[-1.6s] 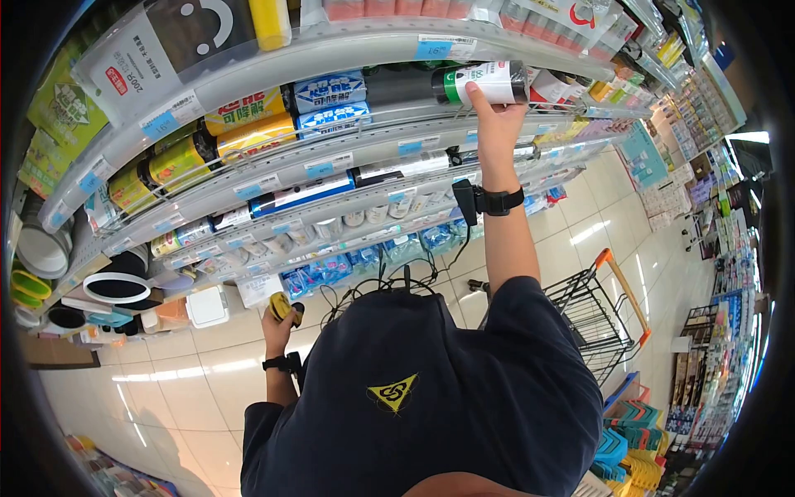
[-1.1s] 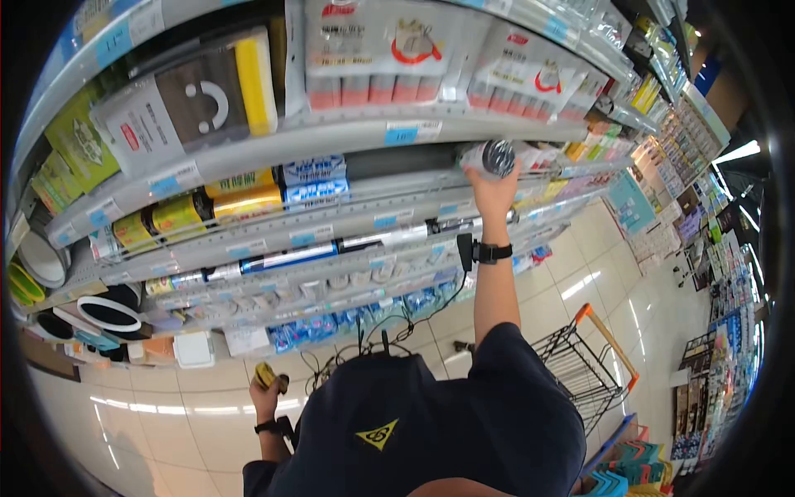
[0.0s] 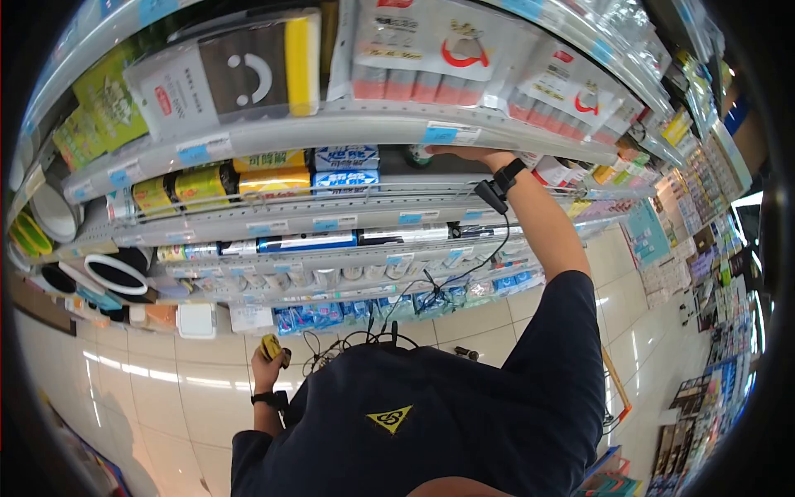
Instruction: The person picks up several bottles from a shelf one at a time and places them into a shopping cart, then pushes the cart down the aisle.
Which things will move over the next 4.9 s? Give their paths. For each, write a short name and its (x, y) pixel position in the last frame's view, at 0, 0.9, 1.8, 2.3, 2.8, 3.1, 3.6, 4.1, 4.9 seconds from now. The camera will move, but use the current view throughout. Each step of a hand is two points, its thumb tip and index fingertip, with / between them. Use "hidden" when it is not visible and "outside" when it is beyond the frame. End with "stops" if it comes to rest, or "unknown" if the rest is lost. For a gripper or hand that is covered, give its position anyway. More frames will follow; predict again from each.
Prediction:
garbage bag roll with white and green label: (420, 154) (391, 146) (393, 143) stops
garbage bag roll with white and green label: hidden hidden hidden hidden (486, 401) (486, 401) (487, 398) (476, 417) (548, 382)
yellow and black handheld device: (273, 349) (271, 361) (259, 358) (263, 343) (354, 328) (367, 363) (373, 397) (389, 398) (321, 334)
left hand: (283, 353)/(275, 346) (279, 365)/(271, 359) (267, 362)/(260, 357) (270, 347)/(263, 341) (354, 337)/(355, 327) (367, 371)/(368, 358) (372, 406)/(373, 392) (388, 409)/(388, 396) (324, 350)/(324, 333)
right hand: (433, 147)/(435, 125) (426, 131)/(413, 136) (421, 152)/(411, 138) (590, 265)/(581, 251) (551, 449)/(547, 448) (521, 435)/(518, 434) (479, 403)/(490, 394) (470, 423)/(480, 419) (564, 395)/(550, 379)

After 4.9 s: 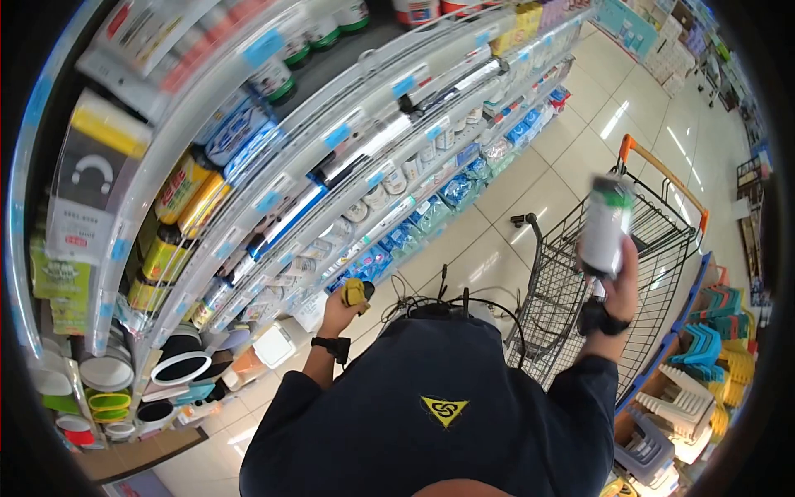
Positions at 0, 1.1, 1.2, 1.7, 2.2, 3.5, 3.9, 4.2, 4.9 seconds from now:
garbage bag roll with white and green label: (605, 226) (335, 31) (332, 34) (324, 43) hidden hidden hidden hidden (332, 34)
garbage bag roll with white and green label: hidden hidden hidden hidden hidden (588, 277) (577, 299) (590, 295) (601, 206)
yellow and black handheld device: (356, 292) (351, 331) (354, 334) (340, 339) (343, 318) (469, 318) (461, 323) (448, 325) (353, 316)
left hand: (367, 305)/(359, 289) (359, 330)/(352, 330) (361, 333)/(355, 333) (348, 337)/(341, 337) (350, 321)/(344, 317) (476, 332)/(466, 316) (471, 340)/(458, 323) (457, 341)/(444, 322) (363, 325)/(353, 311)
right hand: (630, 236)/(605, 220) (302, 40)/(292, 24) (306, 47)/(295, 33) (315, 51)/(302, 39) (628, 79)/(613, 67) (586, 273)/(588, 270) (578, 301)/(583, 296) (590, 292)/(590, 295) (596, 241)/(622, 204)

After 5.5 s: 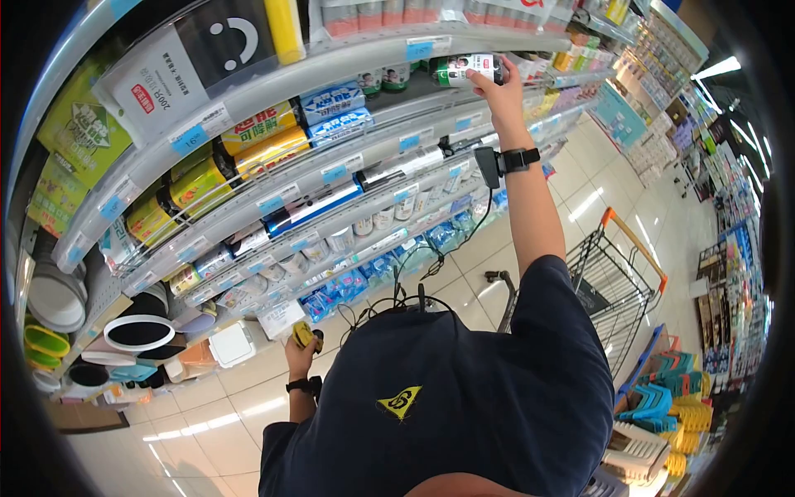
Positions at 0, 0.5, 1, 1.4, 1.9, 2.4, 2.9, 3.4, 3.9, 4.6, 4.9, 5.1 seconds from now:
garbage bag roll with white and green label: (470, 70) (454, 66) (451, 62) (441, 55) (441, 55) (441, 55) (441, 55) (441, 55) (441, 55) hidden hidden hidden
garbage bag roll with white and green label: (563, 338) (563, 338) (563, 338) (563, 338) (563, 338) (567, 339) (558, 340) (607, 337) (604, 225) (485, 71) (496, 69) (484, 73)
yellow and black handheld device: (307, 335) (322, 336) (318, 330) (341, 313) (412, 308) (489, 314) (477, 325) (416, 339) (338, 362) (330, 404) (338, 383) (333, 366)
left hand: (315, 338)/(306, 334) (331, 337)/(322, 335) (326, 328)/(319, 326) (348, 317)/(343, 312) (415, 319)/(409, 307) (494, 330)/(486, 314) (482, 342)/(473, 327) (425, 354)/(411, 340) (347, 368)/(337, 363) (336, 400)/(330, 401) (345, 381)/(339, 381) (341, 363)/(334, 364)
right hand: (469, 72)/(493, 58) (429, 56)/(428, 38) (445, 71)/(447, 49) (613, 218)/(611, 212) (595, 336)/(592, 336) (554, 348)/(566, 346) (547, 342)/(552, 351) (612, 346)/(609, 349) (621, 246)/(626, 225) (513, 67)/(493, 74) (507, 61)/(505, 59) (502, 79)/(499, 54)

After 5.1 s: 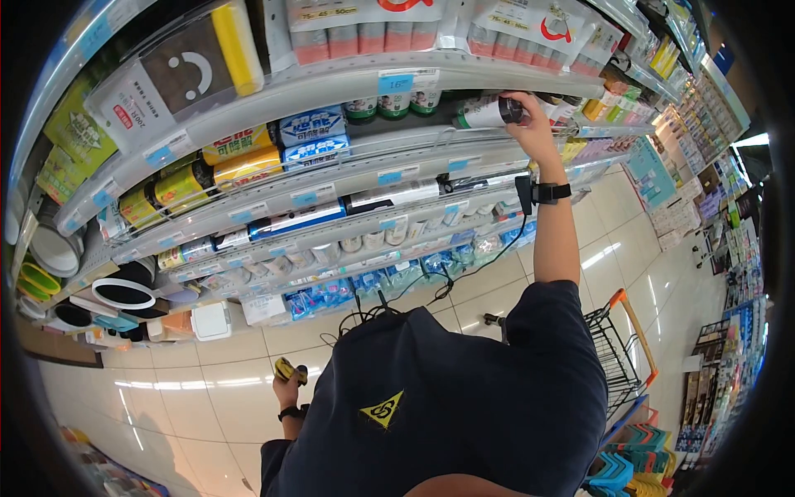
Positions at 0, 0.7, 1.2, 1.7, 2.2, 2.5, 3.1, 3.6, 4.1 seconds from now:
garbage bag roll with white and green label: (489, 113) (466, 107) (462, 98) (452, 96) (451, 97) (451, 97) (451, 97) hidden hidden
wire shopping cart with orange handle: (616, 354) (616, 354) (616, 354) (616, 354) (616, 354) (616, 354) (543, 397) (526, 412) (512, 441)
yellow and black handheld device: (288, 370) (305, 352) (316, 376) (319, 389) (287, 393) (268, 387) (265, 389) (277, 447) (257, 468)
left hand: (296, 370)/(290, 369) (313, 354)/(306, 351) (324, 376)/(316, 375) (325, 389)/(320, 389) (296, 395)/(288, 391) (279, 389)/(270, 387) (274, 391)/(268, 389) (285, 449)/(279, 448) (266, 471)/(260, 468)
right hand: (510, 123)/(511, 93) (472, 99)/(482, 84) (459, 93)/(467, 68) (454, 87)/(461, 71) (478, 166)/(480, 153) (485, 253)/(488, 250) (521, 382)/(539, 377) (515, 399)/(508, 404) (513, 406)/(506, 415)

